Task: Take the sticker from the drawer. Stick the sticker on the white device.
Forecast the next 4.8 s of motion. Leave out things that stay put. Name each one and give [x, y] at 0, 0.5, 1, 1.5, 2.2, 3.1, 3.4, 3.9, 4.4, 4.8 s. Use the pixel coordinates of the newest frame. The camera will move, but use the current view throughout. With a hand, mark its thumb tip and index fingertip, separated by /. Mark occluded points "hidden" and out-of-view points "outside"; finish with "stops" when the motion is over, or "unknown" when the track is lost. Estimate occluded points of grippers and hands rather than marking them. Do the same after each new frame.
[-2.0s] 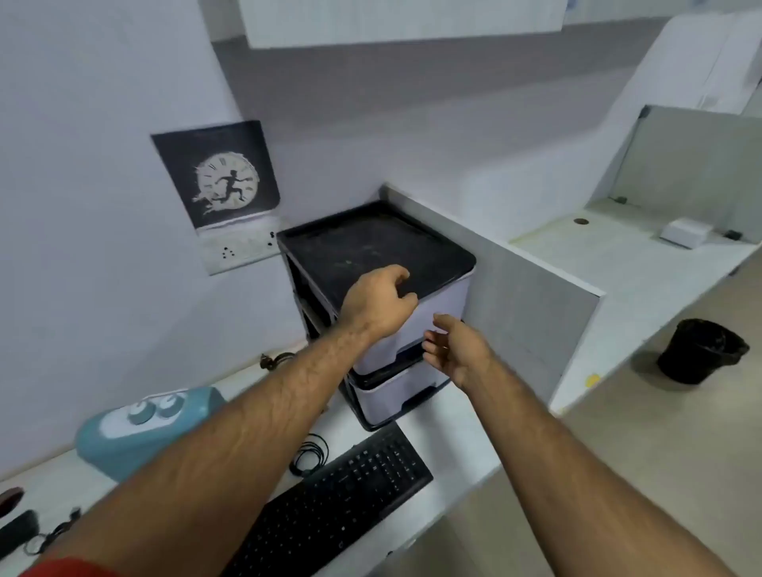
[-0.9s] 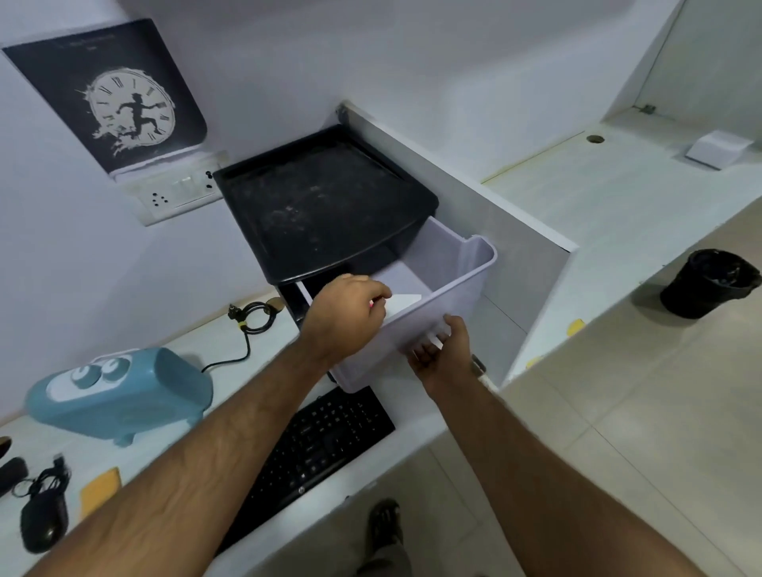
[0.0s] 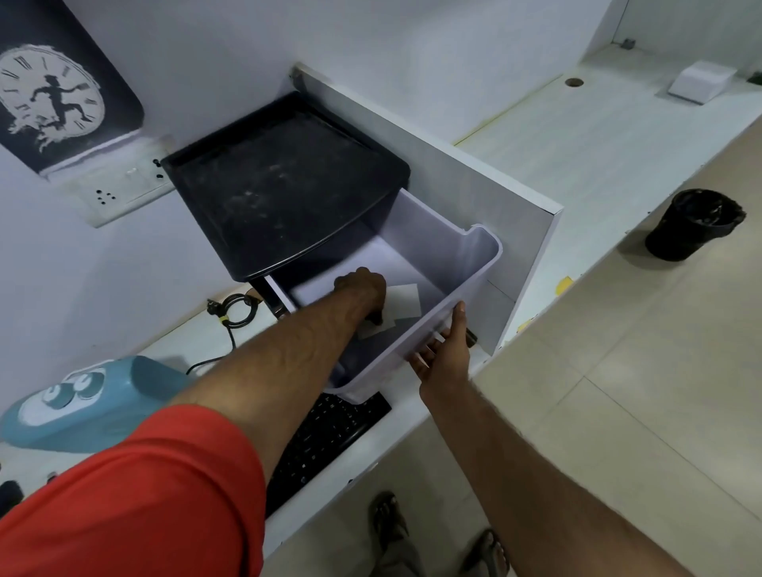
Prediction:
lavender plastic drawer: [399, 300] [401, 295] [396, 283] [352, 261] [336, 236] [336, 236] [336, 236] hidden hidden hidden
white sheet of pink stickers: [396, 302] [391, 306] [342, 290] [226, 213] [224, 444] outside outside outside outside outside
left hand: [380, 326]/[370, 289] [391, 307]/[375, 287] [349, 251]/[350, 235] [256, 192]/[257, 188] [241, 358]/[242, 345] outside outside outside outside outside
right hand: [455, 308]/[433, 324] [451, 304]/[427, 321] [408, 293]/[401, 310] [340, 263]/[363, 260] [327, 319]/[297, 333] outside outside outside outside outside

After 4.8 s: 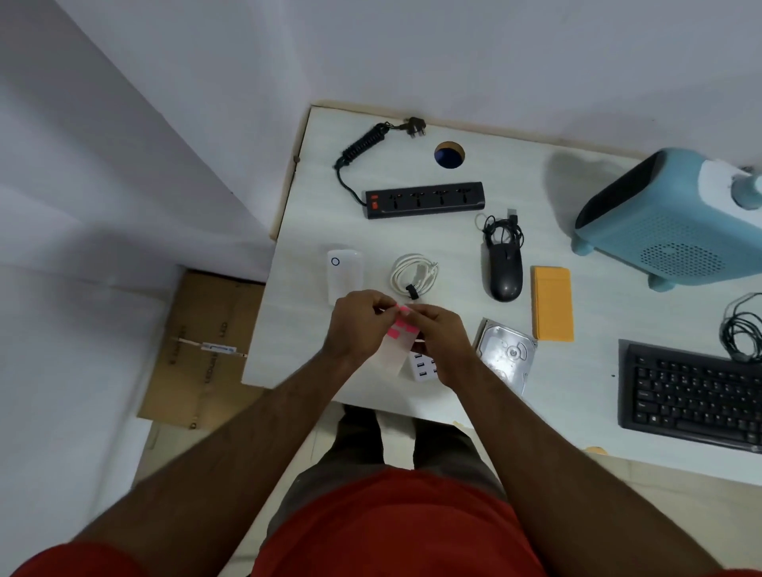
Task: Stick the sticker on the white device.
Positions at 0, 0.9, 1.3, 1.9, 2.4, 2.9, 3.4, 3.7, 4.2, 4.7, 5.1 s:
left hand: [398, 304]/[396, 301] [401, 309]/[403, 308] [407, 312]/[408, 311] [399, 313]/[404, 313] [398, 309]/[400, 314] [378, 313]/[381, 321] [376, 308]/[378, 313] [348, 299]/[349, 303] [330, 287]/[329, 289] [327, 284]/[327, 290] [338, 288]/[336, 289]
right hand: [403, 311]/[396, 312] [410, 314]/[404, 318] [412, 318]/[405, 321] [411, 319]/[404, 325] [412, 317]/[406, 325] [408, 322]/[409, 335] [415, 315]/[424, 304] [373, 283]/[382, 271] [352, 279]/[360, 256] [346, 285]/[359, 268] [347, 283]/[360, 267]

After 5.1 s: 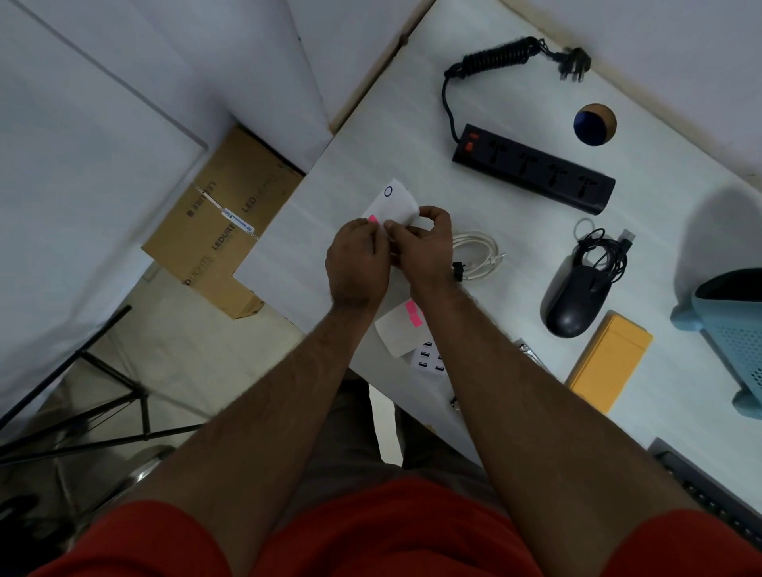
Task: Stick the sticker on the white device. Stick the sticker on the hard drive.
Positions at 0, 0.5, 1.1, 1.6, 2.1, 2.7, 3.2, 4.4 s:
white sheet of pink stickers: [404, 327] [404, 327] [404, 327] [422, 324] [419, 341] [461, 410] [596, 462] [568, 467]
left hand: [378, 229]/[374, 228] [367, 235]/[367, 218] [366, 253]/[363, 234] [412, 310]/[404, 289] [407, 324]/[411, 315] [452, 383]/[461, 376] [603, 457]/[598, 438] [554, 423]/[558, 433]
right hand: [390, 227]/[414, 216] [390, 226]/[415, 216] [394, 235]/[419, 223] [438, 310]/[443, 294] [423, 338]/[444, 321] [477, 415]/[480, 423] [587, 466]/[590, 462] [587, 455]/[593, 451]

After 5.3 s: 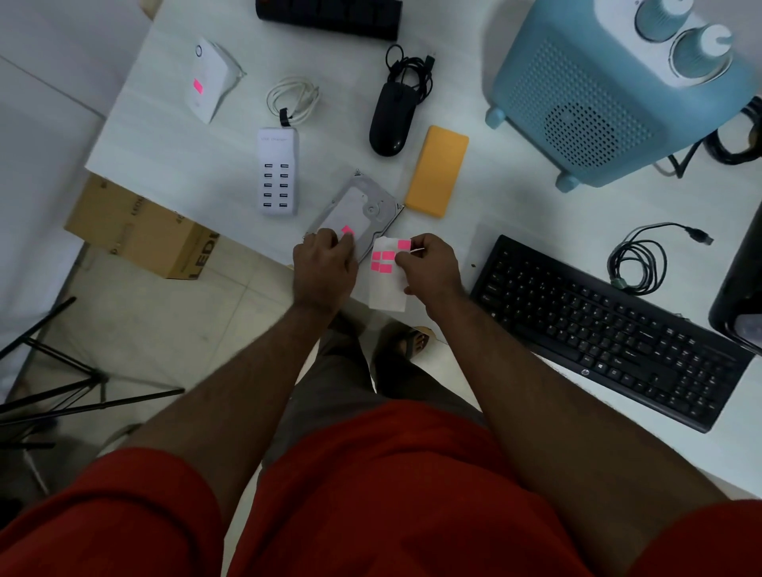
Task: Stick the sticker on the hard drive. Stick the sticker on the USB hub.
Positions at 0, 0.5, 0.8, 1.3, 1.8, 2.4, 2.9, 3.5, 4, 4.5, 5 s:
white sheet of pink stickers: [389, 272] [387, 278] [381, 277] [369, 276] [348, 261] [283, 195] [265, 190] [306, 183] [322, 189] [307, 184] [269, 209]
small pink sticker: hidden hidden hidden hidden hidden [322, 187] [304, 175] [331, 167] hidden hidden hidden
left hand: [345, 247]/[342, 240] [348, 255]/[337, 230] [344, 264]/[341, 232] [341, 262]/[337, 233] [327, 235]/[328, 219] [314, 187]/[316, 184] [298, 171]/[306, 173] [329, 169]/[330, 169] [326, 172]/[328, 181] [295, 168]/[301, 176] [223, 153]/[229, 156]
right hand: [400, 255]/[404, 250] [398, 258]/[403, 253] [394, 257]/[398, 251] [384, 257]/[389, 250] [372, 247]/[373, 239] [326, 208]/[318, 202] [309, 195]/[310, 187] [335, 186]/[329, 179] [340, 190]/[342, 192] [340, 179]/[349, 181] [247, 161]/[295, 135]

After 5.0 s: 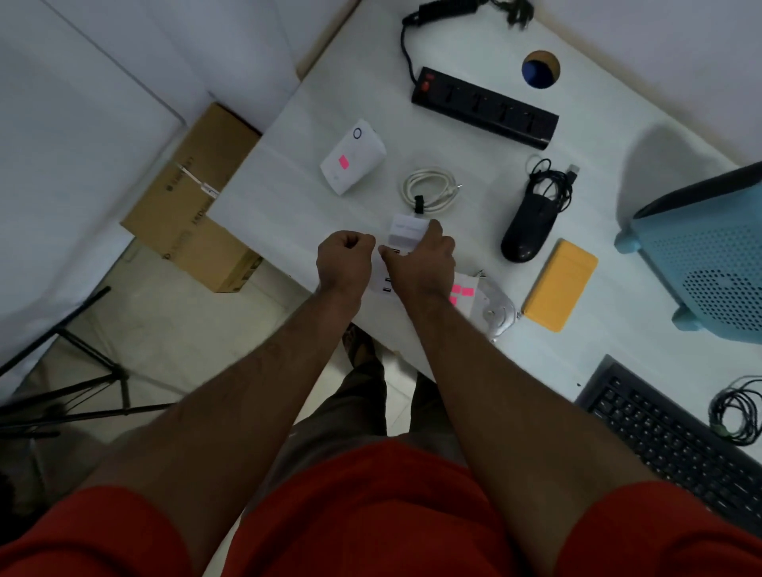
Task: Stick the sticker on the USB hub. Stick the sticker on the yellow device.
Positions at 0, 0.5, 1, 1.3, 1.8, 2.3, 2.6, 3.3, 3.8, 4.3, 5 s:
white sheet of pink stickers: [462, 295] [462, 295] [462, 295] [462, 295] [462, 295] [462, 295] [462, 295] [462, 295] [462, 295] [452, 305] [563, 354]
white multi-port USB hub: [402, 246] [408, 236] [419, 231] [422, 233] [427, 232] [428, 243] [426, 237] [399, 246] stops
small pink sticker: hidden hidden [408, 238] [419, 248] [426, 251] [425, 259] [420, 251] hidden hidden hidden hidden
left hand: [365, 241]/[372, 246] [362, 224]/[365, 227] [399, 241]/[398, 245] [411, 252]/[411, 246] [403, 257]/[417, 237] [403, 276]/[416, 252] [387, 260]/[403, 254] [376, 247]/[394, 236] [408, 266]/[408, 255] [445, 295]/[431, 284] [520, 321]/[530, 305]
right hand: [382, 248]/[430, 226] [413, 225]/[405, 215] [437, 224]/[404, 206] [444, 224]/[405, 207] [445, 223]/[407, 205] [445, 234]/[410, 216] [444, 226]/[417, 211] [406, 253]/[419, 220] [436, 276]/[444, 259] [459, 308]/[474, 290] [542, 325]/[538, 310]

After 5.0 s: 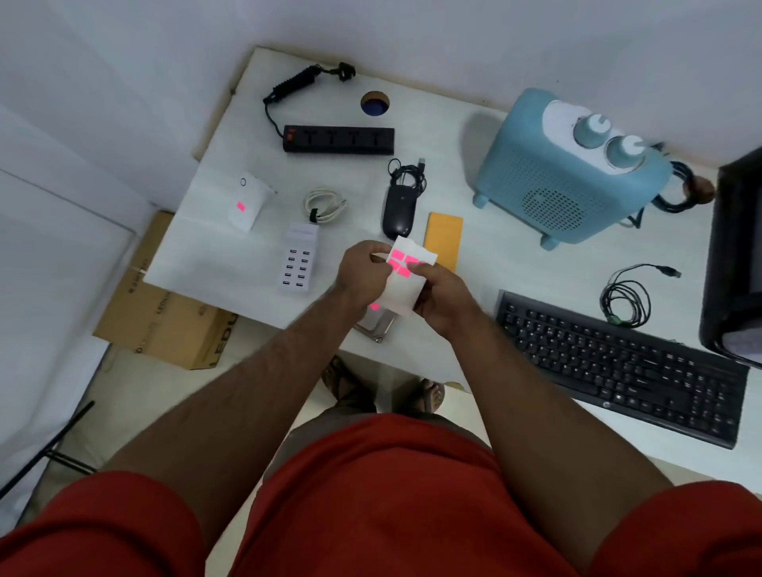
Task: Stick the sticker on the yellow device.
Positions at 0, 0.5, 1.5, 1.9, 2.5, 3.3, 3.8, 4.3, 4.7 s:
white sheet of pink stickers: [405, 274] [437, 271] [409, 267] [399, 261] [408, 264] stops
flat yellow device: [443, 240] [443, 240] [443, 240] [443, 240] [441, 239] [463, 215] [466, 219] [462, 229] [456, 238]
small pink sticker: hidden hidden hidden hidden hidden [455, 221] [457, 230] [460, 238] hidden
left hand: [386, 270]/[392, 257] [419, 257]/[418, 248] [396, 252]/[393, 257] [397, 241]/[398, 245] [411, 232]/[409, 237] [452, 219]/[448, 223] [448, 240]/[459, 228] [440, 246]/[450, 235] [411, 241]/[415, 240]
right hand: [407, 268]/[404, 260] [426, 265]/[422, 260] [408, 273]/[411, 275] [411, 262]/[421, 282] [420, 249]/[461, 243] [475, 220]/[446, 215] [478, 223]/[448, 225] [477, 232]/[446, 229] [449, 236]/[452, 247]

